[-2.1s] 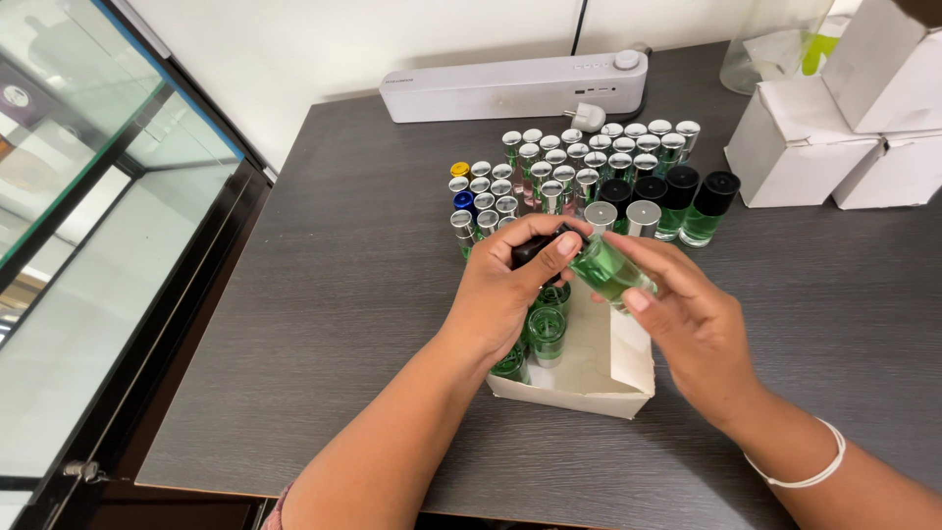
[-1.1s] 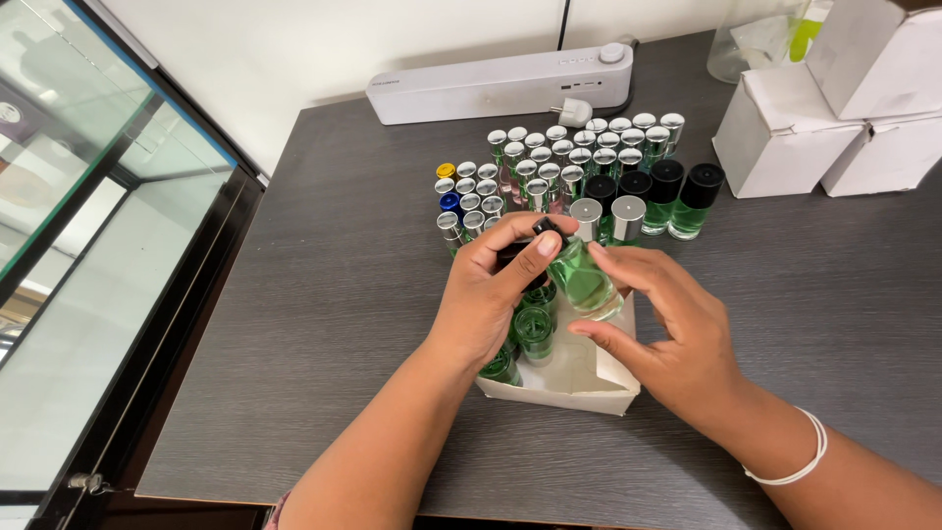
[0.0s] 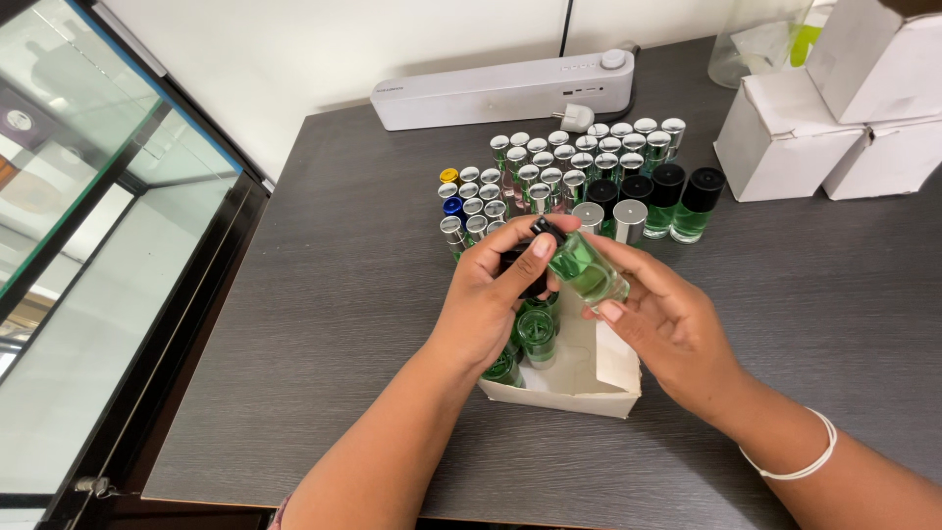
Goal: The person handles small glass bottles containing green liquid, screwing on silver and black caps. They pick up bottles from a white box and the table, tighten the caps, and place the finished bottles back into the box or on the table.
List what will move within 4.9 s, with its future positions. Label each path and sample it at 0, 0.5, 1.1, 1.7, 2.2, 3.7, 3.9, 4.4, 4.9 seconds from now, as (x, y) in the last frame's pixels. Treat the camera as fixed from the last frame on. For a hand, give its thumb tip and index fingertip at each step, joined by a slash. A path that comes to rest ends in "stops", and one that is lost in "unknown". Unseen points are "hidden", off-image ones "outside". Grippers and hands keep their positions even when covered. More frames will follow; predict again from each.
right hand: (604, 307)/(591, 238) (582, 324)/(592, 242) (578, 325)/(589, 245) (599, 309)/(587, 242) (597, 316)/(594, 245) (604, 307)/(586, 237) (609, 304)/(597, 226) (619, 301)/(599, 239) (616, 297)/(597, 235)

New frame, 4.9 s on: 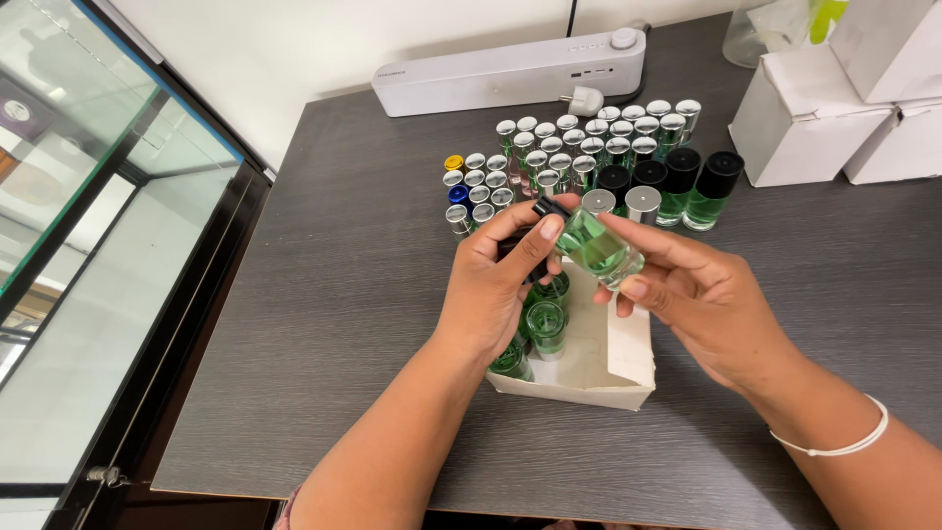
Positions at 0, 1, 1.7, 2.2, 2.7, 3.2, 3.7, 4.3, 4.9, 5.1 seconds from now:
glass bottle of green liquid with black top: (598, 246) (587, 253) (586, 257) (582, 261) (583, 262) (583, 260) (587, 264) (597, 263) (588, 255) (582, 262)
left hand: (556, 221)/(568, 217) (550, 221)/(573, 208) (553, 219)/(581, 209) (551, 220)/(573, 216) (553, 219)/(575, 220) (557, 226)/(574, 213) (555, 226)/(577, 220) (557, 229)/(578, 218) (557, 224)/(546, 252) (554, 228)/(572, 218)
right hand: (629, 287)/(609, 222) (632, 277)/(600, 233) (621, 292)/(606, 220) (610, 300)/(593, 230) (601, 301)/(592, 232) (595, 312)/(601, 241) (589, 323)/(603, 224) (628, 295)/(604, 229) (599, 312)/(601, 231) (597, 313)/(592, 226)

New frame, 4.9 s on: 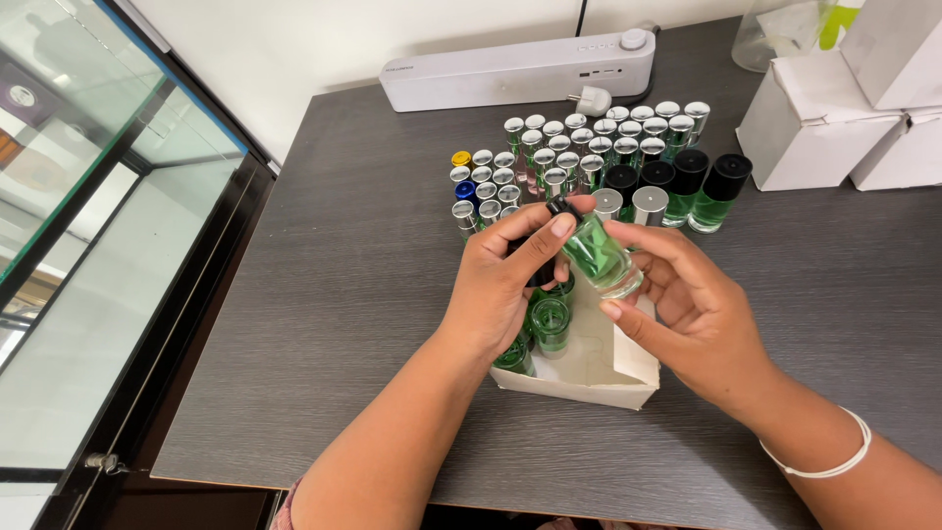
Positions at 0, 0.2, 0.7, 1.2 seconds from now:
left hand: (570, 221)/(558, 249) (566, 225)/(584, 216) (563, 227)/(587, 208) (568, 228)/(586, 221)

